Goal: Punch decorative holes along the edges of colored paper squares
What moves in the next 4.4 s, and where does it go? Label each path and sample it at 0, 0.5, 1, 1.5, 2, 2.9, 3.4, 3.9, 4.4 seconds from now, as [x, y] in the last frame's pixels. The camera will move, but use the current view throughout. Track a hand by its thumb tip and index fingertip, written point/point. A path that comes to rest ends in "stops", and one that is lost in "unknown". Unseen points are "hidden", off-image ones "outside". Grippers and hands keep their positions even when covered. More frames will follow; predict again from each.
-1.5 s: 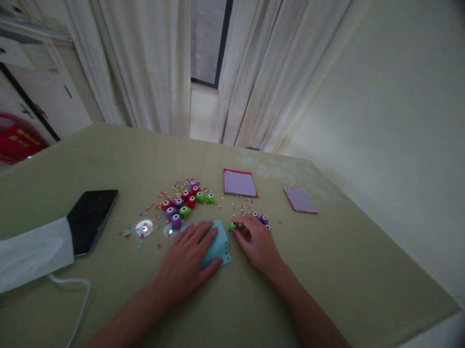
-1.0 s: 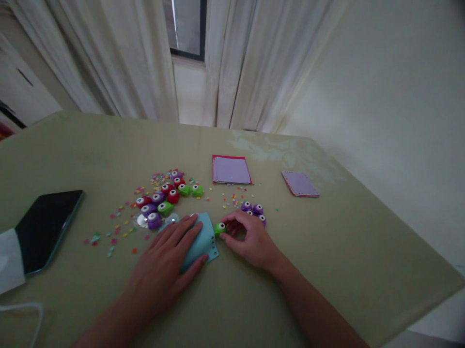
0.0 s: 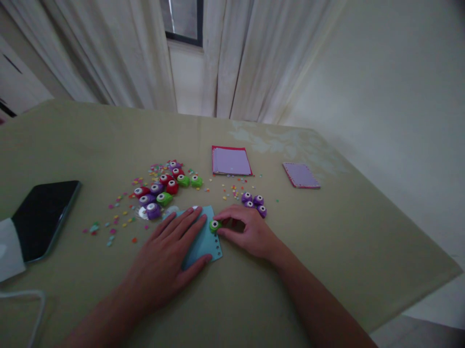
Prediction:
light blue paper square: [203, 241] [203, 241] [203, 241] [202, 240] [202, 237] [205, 236] [205, 236] [206, 248] [208, 251]
green craft punch: [215, 226] [216, 229] [217, 229] [217, 228] [217, 227] [218, 223] [238, 203] stops
purple craft punch: [153, 211] [153, 211] [153, 211] [153, 211] [153, 211] [153, 211] [153, 211] [152, 212] [203, 204]
left hand: [207, 255]/[209, 217] [207, 254]/[209, 217] [207, 254]/[209, 217] [208, 254]/[209, 217] [209, 251]/[208, 217] [208, 249]/[208, 217] [208, 250]/[208, 216] [210, 258]/[207, 235] [211, 267]/[216, 230]
right hand: [218, 231]/[212, 221] [218, 234]/[213, 224] [218, 234]/[213, 224] [217, 227]/[216, 219] [208, 229]/[223, 221] [214, 225]/[226, 226] [228, 202]/[228, 200] [162, 207]/[144, 204] [201, 207]/[202, 200]

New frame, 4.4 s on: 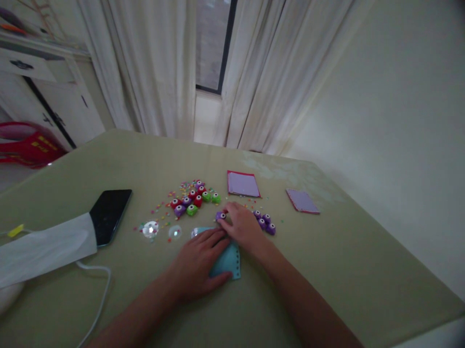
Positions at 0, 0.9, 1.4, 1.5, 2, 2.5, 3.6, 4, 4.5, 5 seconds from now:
light blue paper square: [225, 257] [220, 243] [220, 243] [220, 243] [220, 244] [220, 246] [219, 247] [221, 245] [221, 246] [221, 252]
purple craft punch: [221, 217] [235, 230] [235, 231] [235, 231] [233, 234] [230, 233] [229, 235] [230, 234] [238, 227] [264, 223]
left hand: [227, 271]/[232, 240] [221, 254]/[221, 226] [221, 254]/[221, 226] [221, 253]/[221, 226] [222, 254]/[221, 225] [222, 258]/[224, 227] [224, 256]/[224, 227] [225, 256]/[224, 227] [223, 255]/[223, 228] [225, 262]/[225, 234]
right hand: [219, 219]/[221, 214] [233, 235]/[234, 230] [233, 236]/[235, 231] [233, 236]/[235, 231] [232, 239]/[234, 234] [232, 237]/[230, 231] [225, 233]/[234, 230] [225, 234]/[240, 230] [237, 223]/[248, 222] [196, 216]/[188, 209]

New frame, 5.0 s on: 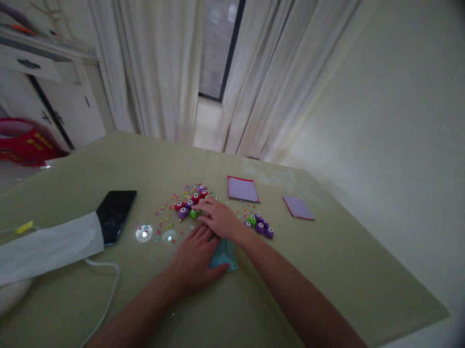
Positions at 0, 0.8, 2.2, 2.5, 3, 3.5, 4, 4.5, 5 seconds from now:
light blue paper square: [223, 254] [219, 244] [219, 245] [219, 245] [220, 247] stops
green craft punch: [195, 214] [233, 230] [232, 230] [233, 229] [230, 233] stops
left hand: [227, 264]/[227, 236] [222, 253]/[220, 227] [222, 253]/[220, 227] [222, 254]/[220, 227] [222, 257]/[221, 229] [224, 260]/[225, 229] stops
right hand: [200, 218]/[192, 211] [238, 232]/[234, 225] [234, 234]/[233, 225] [233, 234]/[233, 225] [231, 236]/[227, 228] [232, 235]/[227, 229] [234, 231]/[230, 227] [231, 227]/[231, 227] [229, 229]/[230, 228]

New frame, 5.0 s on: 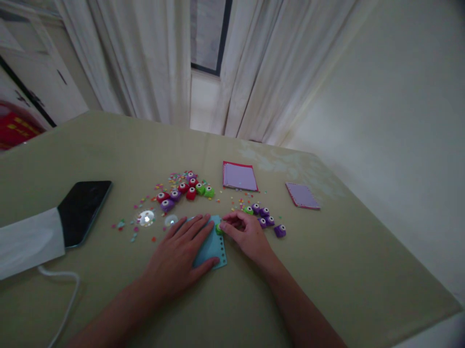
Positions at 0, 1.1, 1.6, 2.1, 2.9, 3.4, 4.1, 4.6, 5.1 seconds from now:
light blue paper square: [209, 246] [211, 246] [211, 246] [211, 245] [211, 245] [212, 260] [207, 264] [207, 258] [206, 256]
green craft punch: [219, 229] [219, 229] [219, 228] [219, 230] [241, 223] [248, 224] [258, 226] stops
red craft punch: [191, 194] [191, 194] [191, 194] [191, 194] [191, 194] [213, 204] [229, 231] stops
left hand: [216, 258]/[216, 223] [215, 257]/[215, 223] [216, 257]/[216, 224] [216, 256]/[216, 224] [215, 257]/[218, 225] [214, 283]/[220, 234] [213, 270]/[217, 232] [214, 262]/[215, 228] [214, 261]/[215, 229]
right hand: [220, 224]/[222, 221] [216, 225]/[223, 223] [217, 225]/[223, 223] [216, 224]/[226, 224] [230, 208]/[229, 202] [208, 204]/[207, 201] [229, 234]/[222, 223] [226, 239]/[223, 230] [226, 238]/[223, 230]

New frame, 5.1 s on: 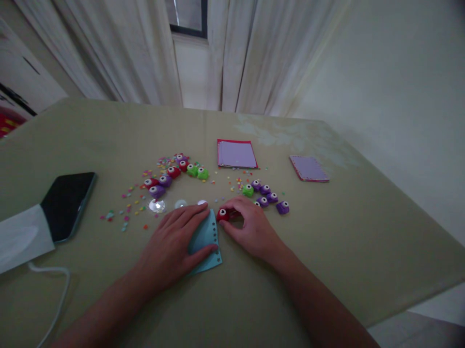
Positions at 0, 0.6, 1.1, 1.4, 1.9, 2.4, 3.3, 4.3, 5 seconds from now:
red craft punch: [223, 215] [223, 216] [222, 216] [220, 216] [215, 216] stops
right hand: [223, 221]/[219, 213] [222, 222]/[218, 214] [220, 221]/[218, 213] [221, 224]/[215, 214] [217, 220]/[211, 210] [214, 220]/[209, 213] [216, 221]/[209, 215] [210, 213]/[218, 210] [203, 220]/[223, 213]

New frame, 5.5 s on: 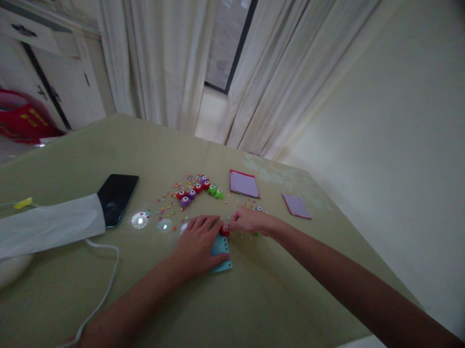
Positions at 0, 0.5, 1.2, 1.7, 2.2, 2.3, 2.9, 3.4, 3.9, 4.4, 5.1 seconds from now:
red craft punch: [225, 230] [226, 229] [237, 229] hidden hidden hidden [260, 216] stops
green craft punch: [219, 194] [219, 194] [219, 194] [220, 193] [232, 217] [232, 218] [231, 225] [229, 226] [229, 226] [230, 225] [227, 228]
left hand: [227, 254]/[225, 227] [227, 254]/[226, 227] [226, 253]/[223, 223] [229, 263]/[229, 234] [225, 248]/[223, 224] [224, 247]/[221, 224] stops
right hand: [222, 230]/[238, 230] [223, 231]/[235, 229] [237, 225]/[243, 220] [221, 197]/[216, 187] [234, 224]/[232, 214] [235, 224]/[233, 215] [233, 230]/[231, 220] [230, 232]/[229, 221] [231, 231]/[229, 220] [232, 231]/[230, 221] [230, 234]/[227, 224]

